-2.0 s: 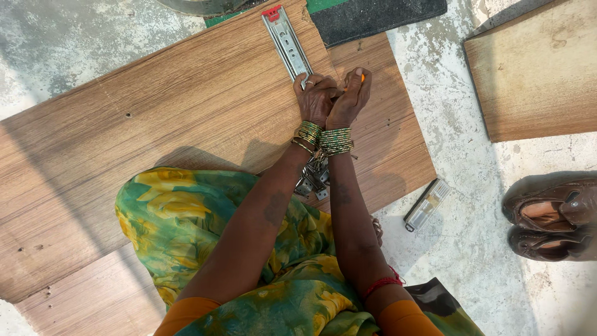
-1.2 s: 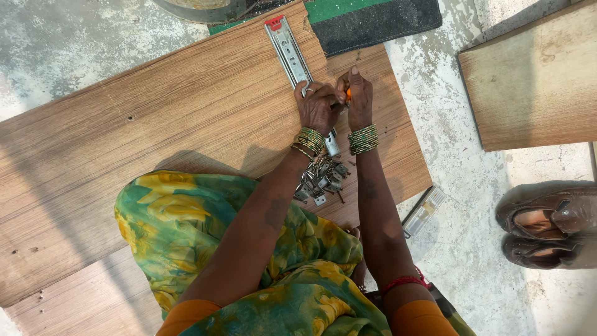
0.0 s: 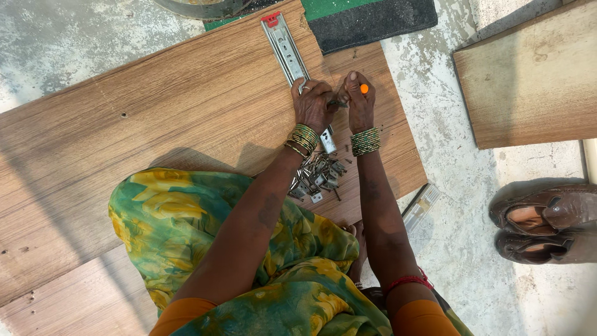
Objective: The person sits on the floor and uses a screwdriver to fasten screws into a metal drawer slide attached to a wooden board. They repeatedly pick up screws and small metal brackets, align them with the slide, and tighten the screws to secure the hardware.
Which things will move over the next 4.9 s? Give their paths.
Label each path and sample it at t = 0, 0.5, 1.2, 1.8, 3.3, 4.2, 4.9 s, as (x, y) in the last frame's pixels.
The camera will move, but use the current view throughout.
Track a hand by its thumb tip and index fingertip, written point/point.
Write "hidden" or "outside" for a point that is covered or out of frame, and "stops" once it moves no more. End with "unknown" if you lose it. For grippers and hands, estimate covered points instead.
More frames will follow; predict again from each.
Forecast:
orange-handled screwdriver: (359, 91) (348, 99) (347, 92) hidden hidden hidden hidden
right hand: (353, 73)/(349, 93) (377, 70)/(358, 80) (349, 76)/(337, 82) (349, 101)/(366, 102) (355, 99)/(364, 97) (356, 104)/(363, 103) (356, 102)/(359, 100)

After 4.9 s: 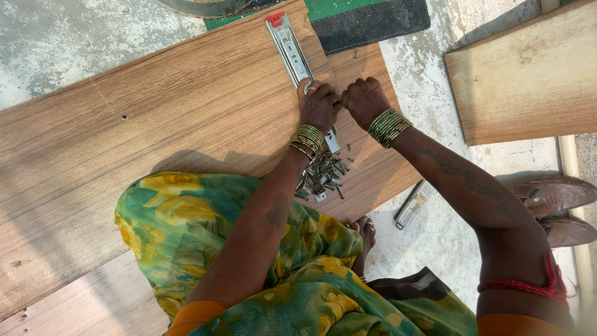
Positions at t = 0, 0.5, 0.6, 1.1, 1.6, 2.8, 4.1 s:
small metal angle bracket: hidden (344, 104) (344, 104) hidden hidden (343, 102) (369, 162)
left hand: (340, 106)/(341, 104) (339, 106)/(341, 104) (339, 105)/(342, 103) (340, 105)/(340, 106) (340, 104)/(340, 102) (339, 104)/(341, 102) (330, 125)/(334, 122)
right hand: (352, 104)/(355, 102) (346, 104)/(360, 99) (350, 104)/(358, 97) (343, 100)/(365, 105) (349, 104)/(358, 104) (354, 101)/(359, 95) (394, 120)/(394, 119)

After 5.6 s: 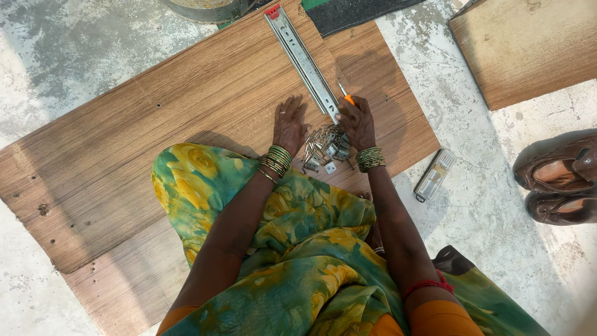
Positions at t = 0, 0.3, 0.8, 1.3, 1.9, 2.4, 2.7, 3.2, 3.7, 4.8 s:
orange-handled screwdriver: (347, 96) (342, 101) (333, 100) (371, 94) stops
long wooden board with metal drawer slide: (179, 139) (179, 139) (179, 139) (179, 139) (179, 139) (179, 139) (171, 140) (169, 138) (165, 144) (159, 162)
left hand: (306, 127)/(304, 104) (307, 129)/(309, 105) (294, 118)/(284, 95) (269, 87)/(250, 63) (270, 72)/(251, 44) (255, 30)/(228, 22) (253, 33)/(224, 25) (247, 23)/(216, 28) (265, 20)/outside (276, 24)/(234, 2)
right hand: (335, 117)/(341, 99) (329, 121)/(333, 101) (321, 111)/(326, 100) (360, 104)/(366, 94) (320, 98)/(329, 81) (323, 95)/(334, 78) (320, 97)/(335, 78) (324, 116)/(337, 94) (321, 111)/(336, 88) (299, 79)/(325, 61)

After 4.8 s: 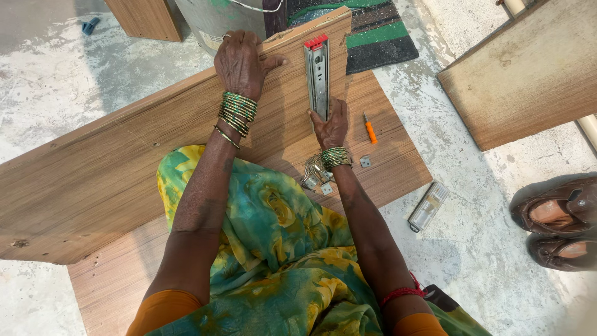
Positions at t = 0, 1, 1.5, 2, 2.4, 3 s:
left hand: (286, 64)/(255, 47) (278, 84)/(259, 62) (279, 77)/(255, 45) (280, 71)/(255, 44) (280, 71)/(257, 50) (285, 79)/(262, 54)
right hand: (308, 112)/(329, 97) (325, 117)/(349, 98) (330, 137)/(344, 112) (331, 135)/(339, 123) (328, 135)/(335, 123) (319, 130)/(346, 107)

